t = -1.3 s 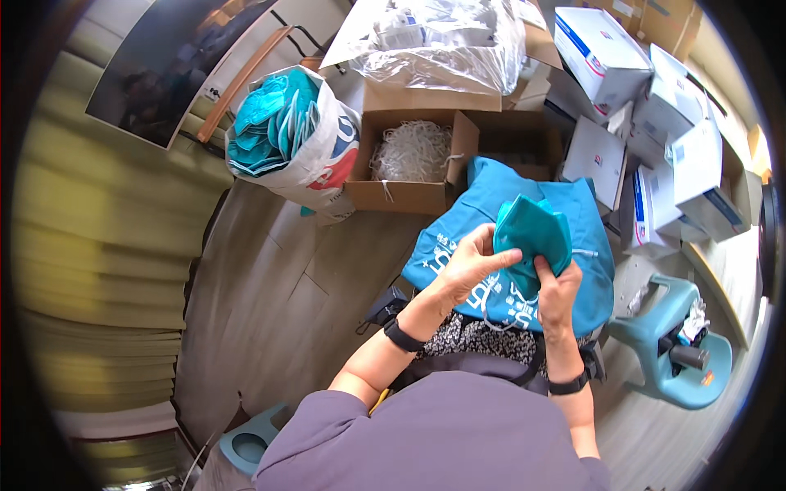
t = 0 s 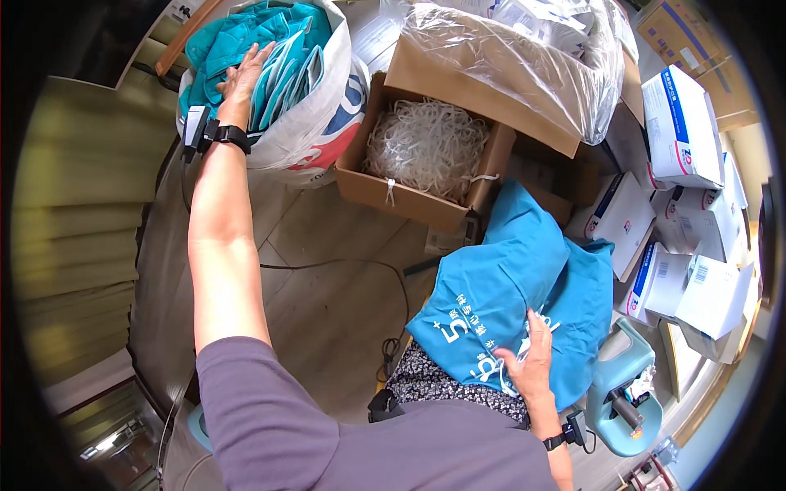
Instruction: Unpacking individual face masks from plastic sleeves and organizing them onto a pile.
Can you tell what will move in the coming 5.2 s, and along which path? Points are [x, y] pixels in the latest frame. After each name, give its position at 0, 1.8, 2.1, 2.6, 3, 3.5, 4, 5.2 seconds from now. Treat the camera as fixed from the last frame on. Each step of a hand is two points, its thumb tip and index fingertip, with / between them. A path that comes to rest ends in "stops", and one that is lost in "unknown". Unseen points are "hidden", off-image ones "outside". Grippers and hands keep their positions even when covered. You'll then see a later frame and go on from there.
loose white elastic straps: hidden [500, 313] [450, 207] hidden hidden hidden hidden hidden
bunch of white plastic mask sleeves: hidden hidden hidden [724, 319] [704, 296] [705, 290] [730, 337] [569, 330]
left hand: [275, 54]/[257, 43] [497, 287]/[497, 284] [495, 222]/[485, 168] [536, 265]/[552, 225] [532, 257]/[545, 220] [540, 254]/[554, 218] [551, 265]/[563, 223] [596, 331]/[592, 322]
right hand: [502, 349]/[531, 316] [557, 348]/[565, 329] [581, 342]/[581, 334] [726, 336]/[728, 330] [695, 297]/[699, 304] [699, 306]/[702, 301] [728, 363]/[730, 351] [614, 347]/[619, 339]

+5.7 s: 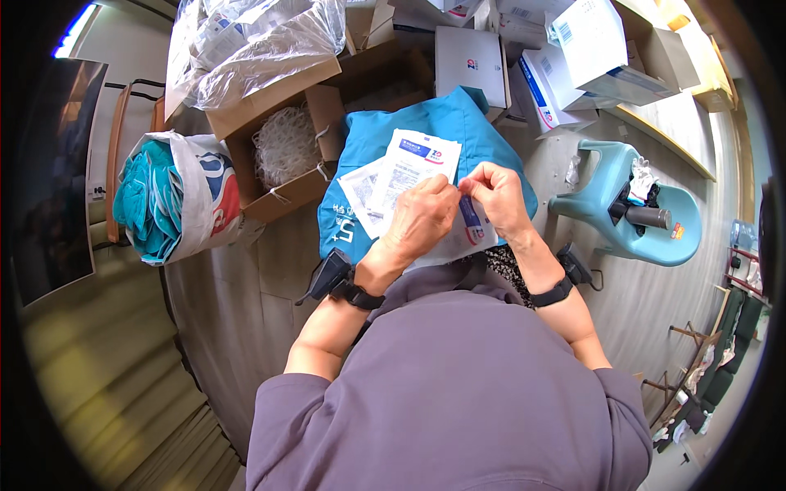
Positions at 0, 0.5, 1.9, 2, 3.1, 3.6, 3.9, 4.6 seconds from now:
bunch of white plastic mask sleeves: [436, 203] [433, 203] [431, 216] [430, 220] [415, 236] [431, 242] [427, 264] [371, 221]
teal folded face mask: hidden hidden [439, 203] [443, 197] hidden [447, 207] [489, 154] [414, 132]
left hand: [459, 199]/[455, 202] [438, 215]/[430, 223] [423, 242]/[419, 251] [418, 242]/[411, 253] [439, 186]/[430, 185] [409, 235]/[409, 238] [353, 234]/[353, 252] [348, 184]/[337, 169]
right hand: [460, 179]/[465, 188] [450, 172]/[458, 170] [436, 156]/[448, 161] [439, 157]/[450, 160] [441, 171]/[449, 174] [440, 149]/[453, 156] [454, 196]/[461, 192] [409, 154]/[410, 147]

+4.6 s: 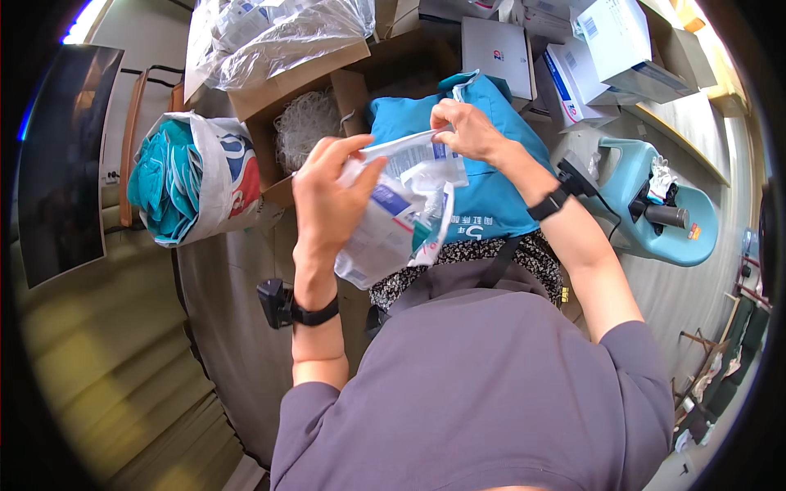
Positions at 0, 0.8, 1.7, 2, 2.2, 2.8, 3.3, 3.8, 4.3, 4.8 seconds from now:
bunch of white plastic mask sleeves: [399, 203] [465, 223] [433, 173] [430, 178] [432, 189] [486, 156] [487, 158] [489, 152] [483, 159] [537, 154]
teal folded face mask: hidden hidden hidden hidden hidden [433, 185] [418, 162] [412, 180] [406, 197] [406, 197]
teal folded face mask: hidden hidden hidden hidden hidden [496, 198] [491, 193] [482, 191] hidden hidden
left hand: [382, 159]/[371, 144] [413, 194]/[408, 206] [391, 150]/[392, 154] [391, 147]/[401, 151] [393, 148]/[409, 155] [442, 191]/[414, 168] [421, 188]/[413, 198] [396, 179]/[386, 170] [457, 172]/[447, 164] [437, 114]/[417, 96]
right hand: [439, 138]/[440, 131] [511, 106]/[517, 111] [455, 243]/[464, 164] [455, 227]/[449, 183] [480, 219]/[471, 187] [516, 161]/[509, 147] [524, 169]/[517, 156] [543, 166]/[525, 155] [478, 211]/[478, 169] [550, 160]/[544, 142]

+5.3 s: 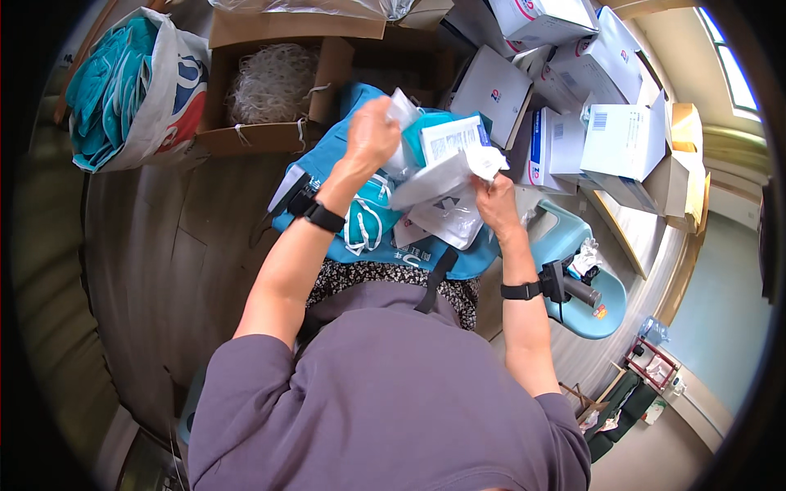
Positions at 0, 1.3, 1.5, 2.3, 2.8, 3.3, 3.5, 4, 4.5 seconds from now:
bunch of white plastic mask sleeves: [448, 184] [463, 197] [451, 181] [491, 207] [462, 174] [431, 26] outside outside outside
teal folded face mask: [433, 138] [433, 138] [433, 138] [433, 138] [433, 138] [433, 138] [433, 138] [433, 138] [394, 107]
left hand: [396, 117]/[390, 107] [427, 161]/[442, 164] [422, 188]/[440, 193] [444, 229]/[461, 176] [427, 201]/[443, 158] [401, 24]/[409, 11] outside outside outside
right hand: [476, 175]/[474, 168] [468, 218]/[471, 210] [453, 221]/[447, 208] [497, 189]/[485, 169] [465, 152]/[454, 138] [465, 59]/[435, 46] [477, 66]/[457, 58] [434, 88]/[440, 89] [394, 134]/[394, 131]

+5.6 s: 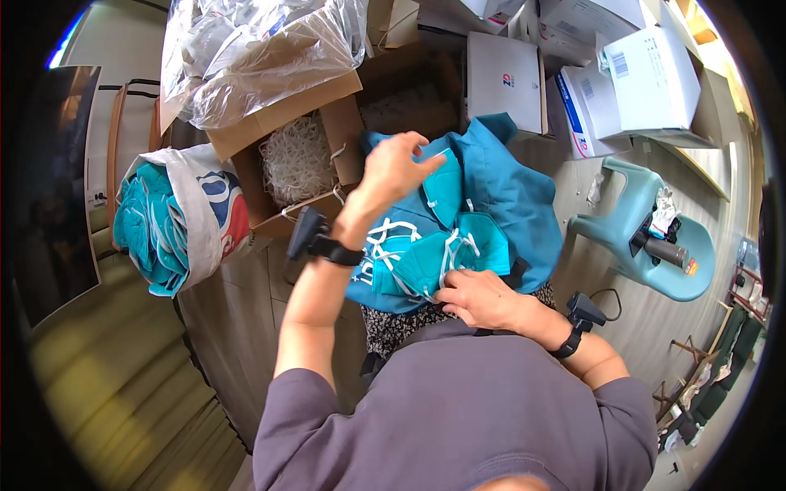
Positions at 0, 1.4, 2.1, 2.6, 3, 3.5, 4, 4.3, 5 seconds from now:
teal folded face mask: [443, 187] [522, 252] [530, 243] [568, 328] [525, 299] [476, 339] [503, 333] [509, 336] [542, 315]
teal folded face mask: [473, 248] [489, 290] stops
left hand: [436, 160]/[422, 143] [494, 255]/[483, 251] [501, 256]/[490, 247] [340, 365]/[374, 370] [340, 290]/[366, 314] [451, 288]/[455, 302] [427, 314]/[419, 337] [400, 315]/[393, 336] [396, 128]/[382, 123]
right hand: [449, 310]/[442, 301] [539, 183]/[533, 191] [541, 179]/[534, 185] [543, 169]/[535, 173] [512, 172]/[507, 175] [451, 282]/[446, 268] [547, 225]/[551, 234] [570, 220]/[574, 228] [614, 266]/[568, 227]

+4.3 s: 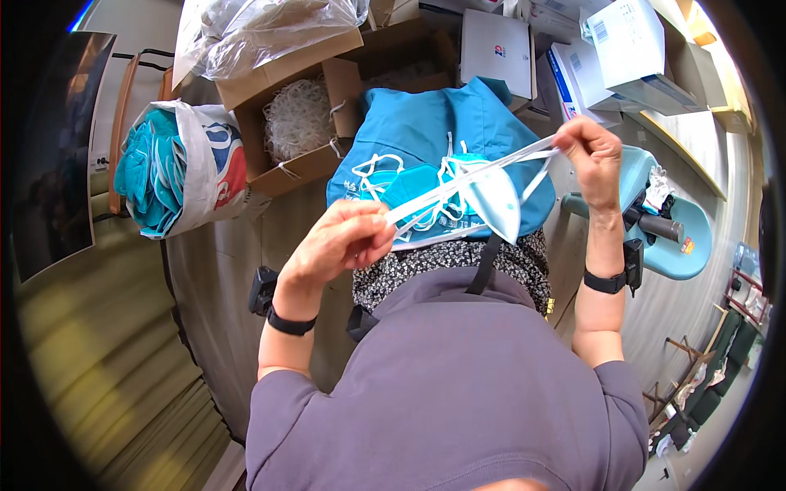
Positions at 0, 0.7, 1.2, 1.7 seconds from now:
teal folded face mask: [494, 200] [531, 206] [516, 225] hidden
teal folded face mask: [459, 182] [459, 182] [473, 186] [483, 138]
left hand: [383, 217]/[375, 241] [392, 68]/[381, 74] [438, 182]/[438, 180] [457, 151]/[443, 127]
right hand: [552, 138]/[557, 147] [601, 174]/[549, 139] [495, 186]/[496, 159] [518, 148]/[519, 151]

